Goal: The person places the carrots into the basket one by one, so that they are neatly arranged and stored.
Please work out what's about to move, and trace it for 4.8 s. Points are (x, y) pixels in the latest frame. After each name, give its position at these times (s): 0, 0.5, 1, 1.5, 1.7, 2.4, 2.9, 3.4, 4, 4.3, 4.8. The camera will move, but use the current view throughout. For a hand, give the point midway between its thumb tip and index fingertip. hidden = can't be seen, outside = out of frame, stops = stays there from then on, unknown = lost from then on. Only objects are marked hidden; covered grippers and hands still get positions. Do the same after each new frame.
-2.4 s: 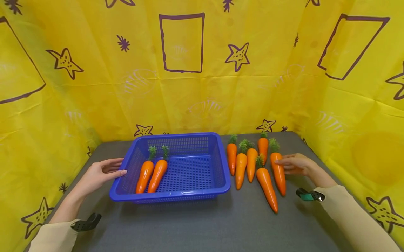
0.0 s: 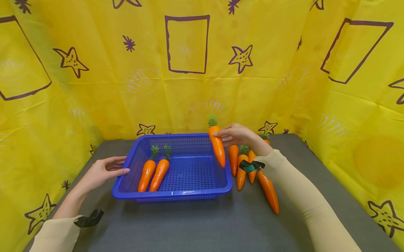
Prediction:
orange toy carrot: (217, 143) (202, 150) (191, 159) (180, 167) (176, 170) (173, 173) stops
right hand: (214, 135) (197, 141) (186, 151) (177, 158) (174, 160) (170, 167) (170, 168) (170, 168) (179, 157) (184, 151) (204, 143)

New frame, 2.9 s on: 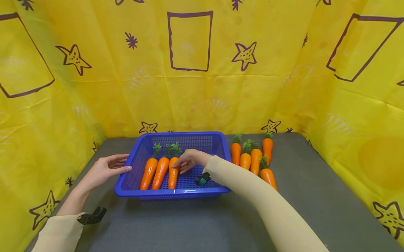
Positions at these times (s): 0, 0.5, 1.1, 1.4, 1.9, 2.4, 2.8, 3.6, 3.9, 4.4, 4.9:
right hand: (172, 166) (172, 166) (181, 156) (187, 150) (206, 142) (230, 144) (249, 148) (271, 164) (273, 171) (270, 176) (268, 178)

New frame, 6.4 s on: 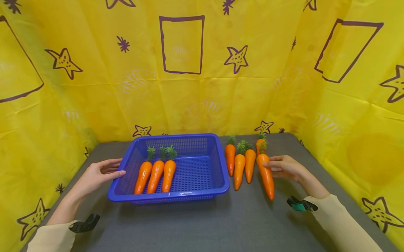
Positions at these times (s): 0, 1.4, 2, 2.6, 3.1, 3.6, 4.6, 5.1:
orange toy carrot: (266, 174) (241, 156) (222, 152) (205, 154) (195, 157) (187, 163) (181, 170) (181, 173)
right hand: (265, 162) (237, 144) (218, 143) (200, 146) (190, 150) (182, 155) (178, 161) (180, 162)

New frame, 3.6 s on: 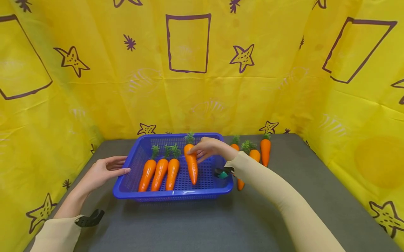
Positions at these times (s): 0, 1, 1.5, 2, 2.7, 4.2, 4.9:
orange toy carrot: (191, 162) (185, 169) (185, 172) stops
right hand: (187, 154) (182, 160) (184, 161) (186, 160) (186, 161) (217, 136) (242, 133)

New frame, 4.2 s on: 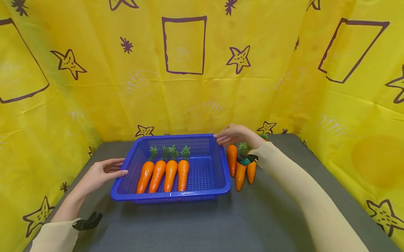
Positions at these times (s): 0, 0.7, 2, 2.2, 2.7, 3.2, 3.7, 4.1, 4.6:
right hand: (214, 137) (239, 133) (267, 147) (266, 147) (260, 148) (259, 148) (263, 148) stops

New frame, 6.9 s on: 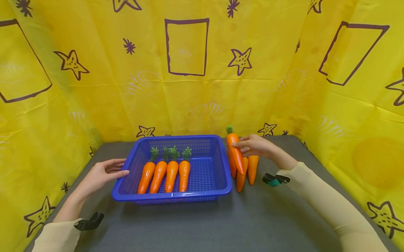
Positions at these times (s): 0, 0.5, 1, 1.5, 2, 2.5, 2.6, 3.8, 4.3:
orange toy carrot: (235, 152) (223, 152) (209, 154) (198, 158) (193, 163) (193, 167) (193, 168) (196, 172) (194, 174)
right hand: (232, 146) (218, 146) (205, 148) (194, 154) (188, 158) (189, 162) (190, 161) (194, 165) (197, 161)

